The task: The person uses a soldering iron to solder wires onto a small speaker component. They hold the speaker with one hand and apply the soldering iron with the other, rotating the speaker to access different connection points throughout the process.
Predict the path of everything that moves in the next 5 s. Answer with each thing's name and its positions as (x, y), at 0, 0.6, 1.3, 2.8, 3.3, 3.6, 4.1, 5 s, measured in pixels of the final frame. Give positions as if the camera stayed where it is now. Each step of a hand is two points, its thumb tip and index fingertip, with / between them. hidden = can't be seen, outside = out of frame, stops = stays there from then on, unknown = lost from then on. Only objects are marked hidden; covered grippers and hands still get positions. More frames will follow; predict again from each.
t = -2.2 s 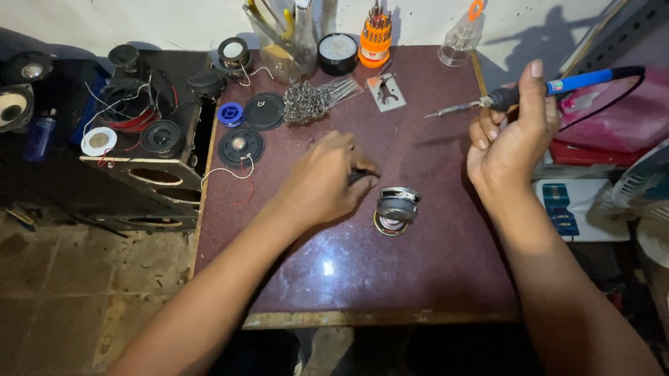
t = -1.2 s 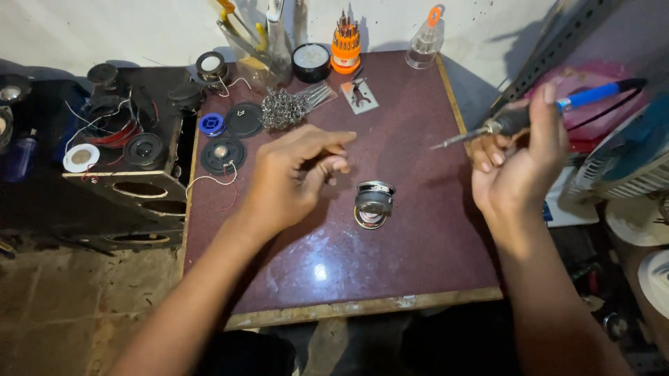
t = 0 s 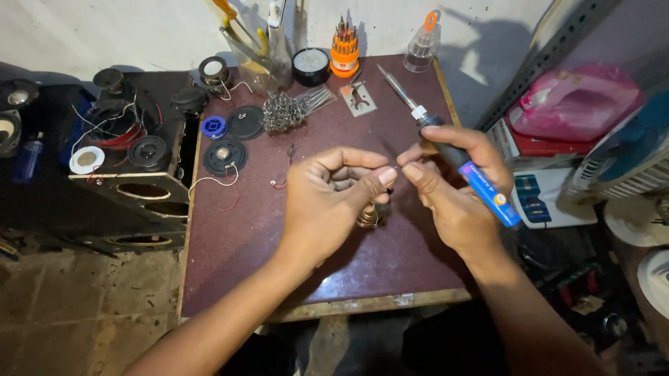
blue-handled soldering iron: (452, 154) (463, 149) (458, 150) (466, 133) (461, 134) stops
thin piece of solder wire: (396, 168) (389, 167) (387, 154) (351, 170) stops
left hand: (392, 175)/(385, 166) (379, 170)/(379, 179) (380, 153)/(377, 156) (374, 170)/(370, 169) stops
right hand: (409, 167)/(428, 136) (423, 155)/(440, 128) (419, 156)/(436, 127) (480, 111)/(446, 130) (471, 113)/(442, 132) (469, 114)/(441, 131) (468, 114)/(442, 133) (462, 116)/(437, 134)

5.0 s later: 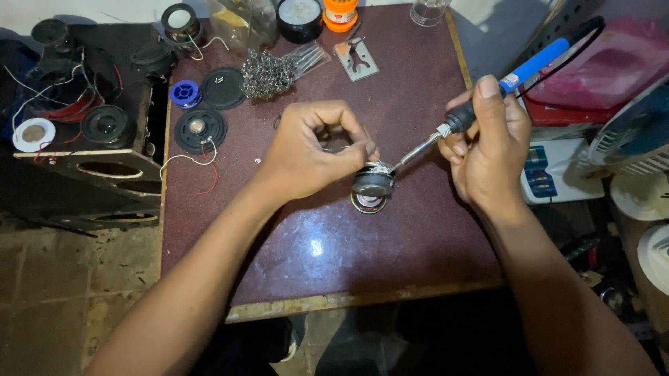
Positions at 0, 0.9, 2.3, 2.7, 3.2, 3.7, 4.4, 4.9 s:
blue-handled soldering iron: (476, 107) (476, 106) (477, 106) (485, 98) (526, 91) (527, 91) (483, 97) (479, 100)
thin piece of solder wire: (345, 153) (344, 152) (345, 150) (346, 149) (394, 121) (390, 114) (349, 160) (349, 159)
left hand: (372, 150)/(370, 148) (373, 150)/(371, 148) (373, 150)/(371, 147) (375, 145)/(366, 152) (387, 122)/(382, 130) (380, 116)/(380, 122) (371, 157)/(367, 160) (369, 153)/(364, 158)
right hand: (485, 81)/(451, 103) (487, 80)/(453, 103) (486, 79)/(455, 100) (504, 74)/(468, 102) (556, 69)/(509, 82) (560, 70)/(509, 85) (493, 73)/(465, 103) (489, 73)/(458, 107)

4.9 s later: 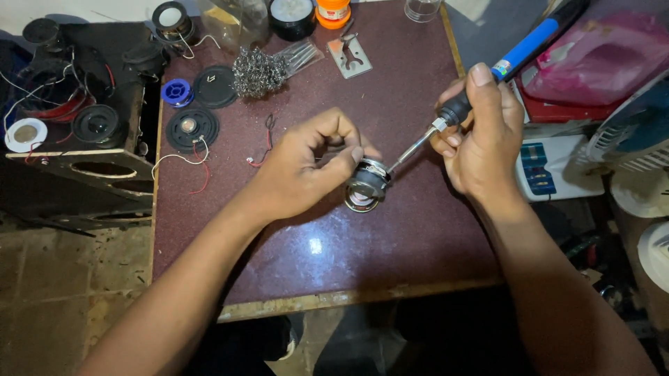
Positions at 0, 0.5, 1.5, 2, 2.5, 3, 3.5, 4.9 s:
blue-handled soldering iron: (469, 96) (467, 98) (463, 99) (462, 98) (461, 99) (463, 100) (483, 92) (467, 116)
thin piece of solder wire: (339, 158) (338, 159) (338, 159) (338, 159) (338, 160) (340, 159) (363, 165) (356, 182)
left hand: (359, 151)/(353, 156) (358, 155)/(355, 156) (363, 156)/(357, 160) (362, 157)/(357, 158) (362, 156)/(355, 159) (360, 153)/(360, 155) (354, 149)/(349, 158) (339, 180)/(344, 187)
right hand: (479, 69)/(449, 103) (476, 71)/(446, 105) (471, 72)/(447, 105) (471, 72)/(445, 104) (470, 73)/(444, 106) (472, 72)/(445, 106) (502, 64)/(467, 95) (491, 91)/(444, 102)

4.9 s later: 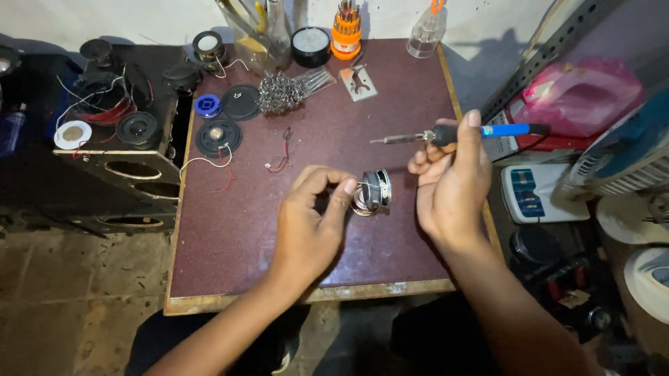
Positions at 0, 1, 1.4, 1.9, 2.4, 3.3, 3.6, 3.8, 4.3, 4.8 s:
blue-handled soldering iron: (458, 134) (499, 167) (492, 168) (486, 167) (485, 161) (429, 182) (421, 183) (422, 183) (437, 182) (458, 163)
thin piece of solder wire: (363, 184) (367, 196) (368, 196) (369, 198) (364, 193) (385, 201) (371, 214) (373, 209) (379, 198) (339, 177)
left hand: (348, 182)/(352, 188) (354, 203)/(357, 205) (357, 201)/(357, 204) (357, 201)/(359, 206) (350, 197)/(354, 194) (371, 214)/(376, 208) (370, 215)/(373, 211) (362, 201)/(355, 188) (380, 206)/(380, 189) (356, 185)/(356, 192)
right hand: (477, 114)/(439, 122) (524, 152)/(479, 156) (514, 151)/(474, 157) (504, 153)/(473, 167) (507, 145)/(471, 157) (403, 174)/(419, 151) (394, 172)/(406, 148) (397, 173)/(410, 152) (414, 171)/(429, 145) (437, 158)/(448, 133)

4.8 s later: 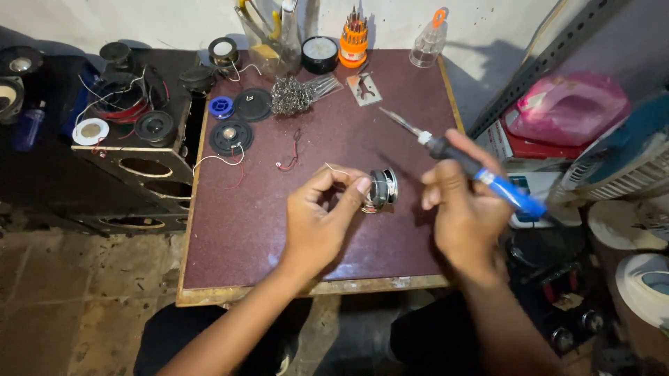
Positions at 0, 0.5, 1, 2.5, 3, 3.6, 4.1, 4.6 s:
blue-handled soldering iron: (462, 162) (482, 161) (490, 157) (479, 150) (484, 154) stops
thin piece of solder wire: (350, 173) (362, 182) (354, 179) (353, 165) stops
right hand: (442, 157)/(452, 134) (500, 148)/(464, 148) (508, 143)/(473, 148) (489, 133)/(464, 148) (493, 136)/(471, 150) stops

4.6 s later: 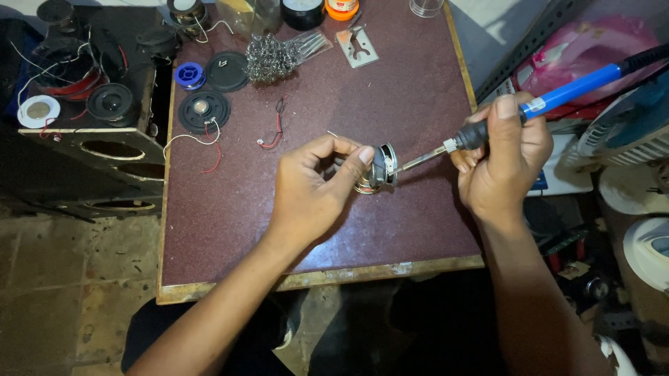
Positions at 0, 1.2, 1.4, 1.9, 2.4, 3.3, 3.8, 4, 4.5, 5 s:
right hand: (507, 99)/(487, 124) (508, 98)/(484, 125) (507, 99)/(485, 125) (506, 101)/(483, 125) (517, 104)/(499, 119) (505, 102)/(484, 125) stops

